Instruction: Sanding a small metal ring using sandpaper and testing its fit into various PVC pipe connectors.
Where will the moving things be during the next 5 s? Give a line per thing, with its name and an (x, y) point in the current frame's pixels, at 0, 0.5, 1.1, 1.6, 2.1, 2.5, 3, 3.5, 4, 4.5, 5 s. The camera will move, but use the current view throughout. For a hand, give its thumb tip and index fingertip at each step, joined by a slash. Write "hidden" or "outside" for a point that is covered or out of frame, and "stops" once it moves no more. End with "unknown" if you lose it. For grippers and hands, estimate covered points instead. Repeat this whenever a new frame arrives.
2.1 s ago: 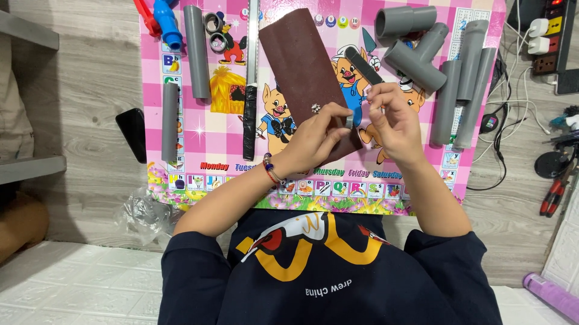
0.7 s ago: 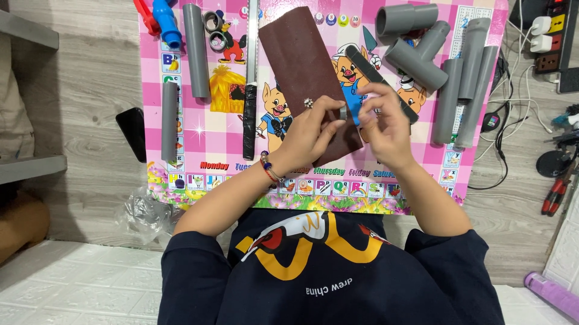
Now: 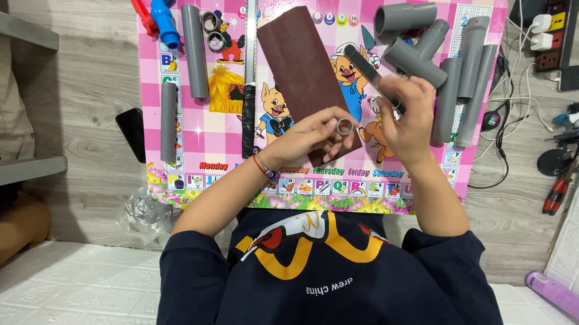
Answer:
small grey metal ring: (345, 126) (329, 123) (321, 96) (327, 91) (323, 95) (323, 95) (323, 95) (338, 107) (322, 95) (328, 99) (333, 103)
black nail file: (379, 83) (379, 83) (379, 78) (366, 76) (344, 101) (345, 102) (344, 102) (346, 100) (335, 111) (339, 111) (348, 109)
left hand: (334, 119)/(355, 123) (321, 102)/(337, 131) (310, 87)/(324, 101) (312, 88)/(331, 91) (317, 93)/(322, 89) (315, 92)/(318, 88) (320, 97)/(323, 92) (331, 106)/(333, 98) (325, 99)/(323, 89) (330, 103)/(323, 95) (337, 111)/(324, 98)
right hand: (375, 96)/(387, 87) (376, 98)/(378, 102) (381, 93)/(389, 81) (381, 100)/(380, 75) (351, 112)/(342, 101) (350, 114)/(343, 102) (348, 114)/(342, 102) (348, 118)/(344, 98) (339, 132)/(337, 104) (340, 129)/(340, 102) (352, 125)/(344, 100)

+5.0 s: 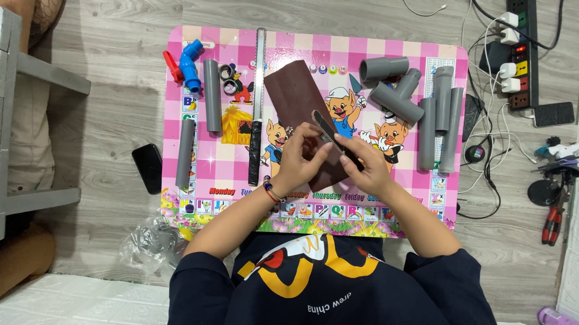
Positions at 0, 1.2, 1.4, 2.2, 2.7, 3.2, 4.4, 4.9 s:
small grey metal ring: (327, 138) (359, 133) (356, 134) (340, 149) (335, 143) (327, 140) (322, 130) (322, 130)
black nail file: (338, 142) (369, 123) (365, 126) (345, 139) (346, 134) (340, 147) (348, 132) (348, 132)
left hand: (330, 144)/(319, 134) (327, 144)/(325, 146) (331, 150)/(327, 143) (343, 158)/(337, 144) (339, 152)/(332, 138) (331, 149)/(319, 140) (329, 139)/(317, 133) (330, 139)/(318, 131)
right hand: (343, 155)/(335, 135) (360, 135)/(358, 135) (355, 137)/(354, 137) (344, 149)/(337, 146) (350, 141)/(338, 136) (340, 156)/(332, 134) (367, 124)/(373, 133) (385, 118)/(383, 109)

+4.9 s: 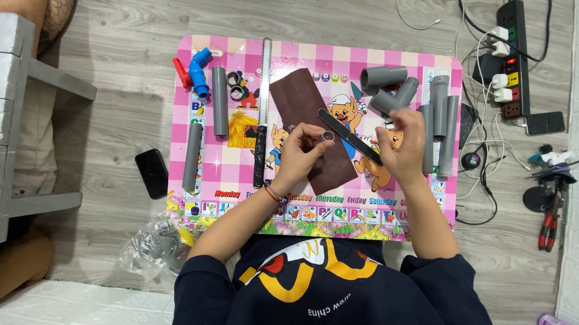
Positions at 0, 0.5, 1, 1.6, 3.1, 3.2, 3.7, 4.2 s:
left hand: (336, 144)/(324, 137) (336, 142)/(323, 137) (338, 150)/(327, 140) (339, 153)/(327, 141) (340, 154)/(327, 143) (339, 153)/(327, 143) (331, 146)/(324, 140) (317, 130)/(326, 131)
right hand: (388, 126)/(386, 117) (376, 134)/(375, 122) outside outside unknown

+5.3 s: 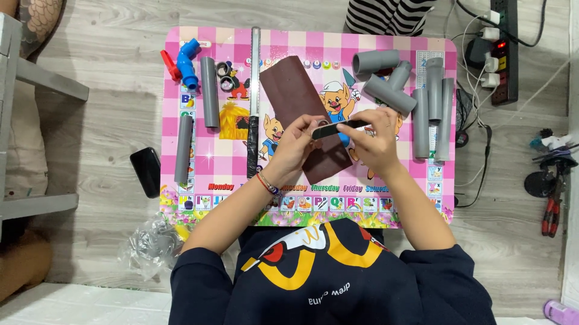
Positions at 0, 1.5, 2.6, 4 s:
small grey metal ring: (322, 125) (333, 134) (334, 136) (335, 139)
black nail file: (346, 127) (355, 137) (345, 133) (353, 130)
left hand: (317, 120)/(324, 118) (329, 133)/(332, 129) (327, 135)/(332, 135) (328, 135)/(333, 138)
right hand: (352, 126)/(335, 126) (353, 135)/(356, 129) (328, 159)/(333, 138) (330, 162)/(332, 146)

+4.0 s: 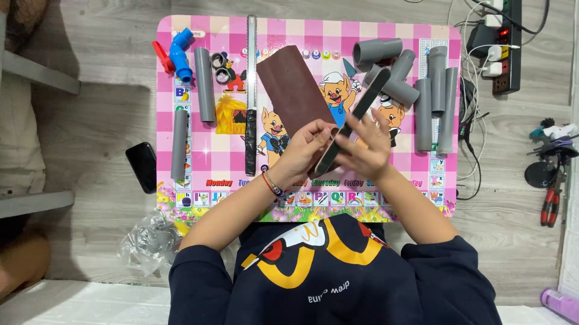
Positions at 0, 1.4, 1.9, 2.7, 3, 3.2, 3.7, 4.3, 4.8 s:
black nail file: (353, 122) (373, 116) (344, 124) (347, 125) (364, 124) (354, 125) (344, 121) (341, 120) (349, 122)
left hand: (326, 128)/(332, 130) (326, 126)/(334, 126) (326, 127)/(332, 131) (328, 126)/(335, 129) (327, 126)/(336, 124) (327, 127)/(335, 120) (332, 138)/(338, 128) stops
right hand: (329, 156)/(331, 139) (348, 150)/(359, 124) (325, 162)/(328, 144) (331, 157)/(337, 130) (354, 134)/(356, 121) (345, 146)/(343, 132) (330, 151)/(329, 139) (328, 148)/(325, 137) (331, 148)/(332, 137)

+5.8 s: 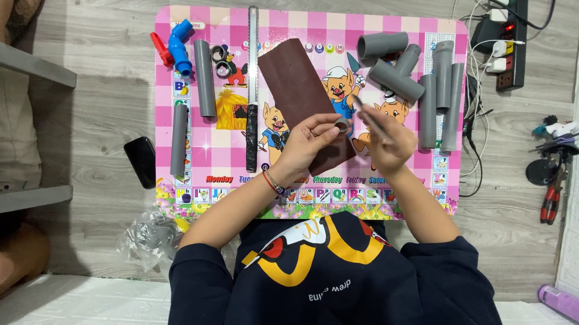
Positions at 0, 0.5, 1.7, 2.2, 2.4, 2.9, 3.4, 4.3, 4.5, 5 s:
small grey metal ring: (341, 125) (339, 131) (342, 134) (344, 139) (342, 137) (343, 138) (345, 139) (334, 140) hidden hidden
black nail file: (375, 123) (355, 116) (356, 118) (361, 117) (360, 115) (360, 114) (355, 126) (345, 137) (343, 129) (342, 130)
left hand: (336, 129)/(339, 115) (339, 136)/(337, 127) (341, 140)/(341, 131) (340, 140)/(343, 132) (339, 138)/(343, 131) (339, 140)/(344, 133) (341, 140)/(346, 133) (338, 143)/(334, 132) (335, 143)/(328, 133) (336, 142)/(320, 124)
right hand: (373, 123)/(369, 112) (338, 142)/(340, 128) (339, 153)/(340, 133) (341, 159)/(345, 133) (339, 161)/(343, 136) (339, 159)/(345, 130) (339, 164)/(344, 140) (334, 170)/(334, 150) (330, 161)/(329, 143) (331, 161)/(328, 143)

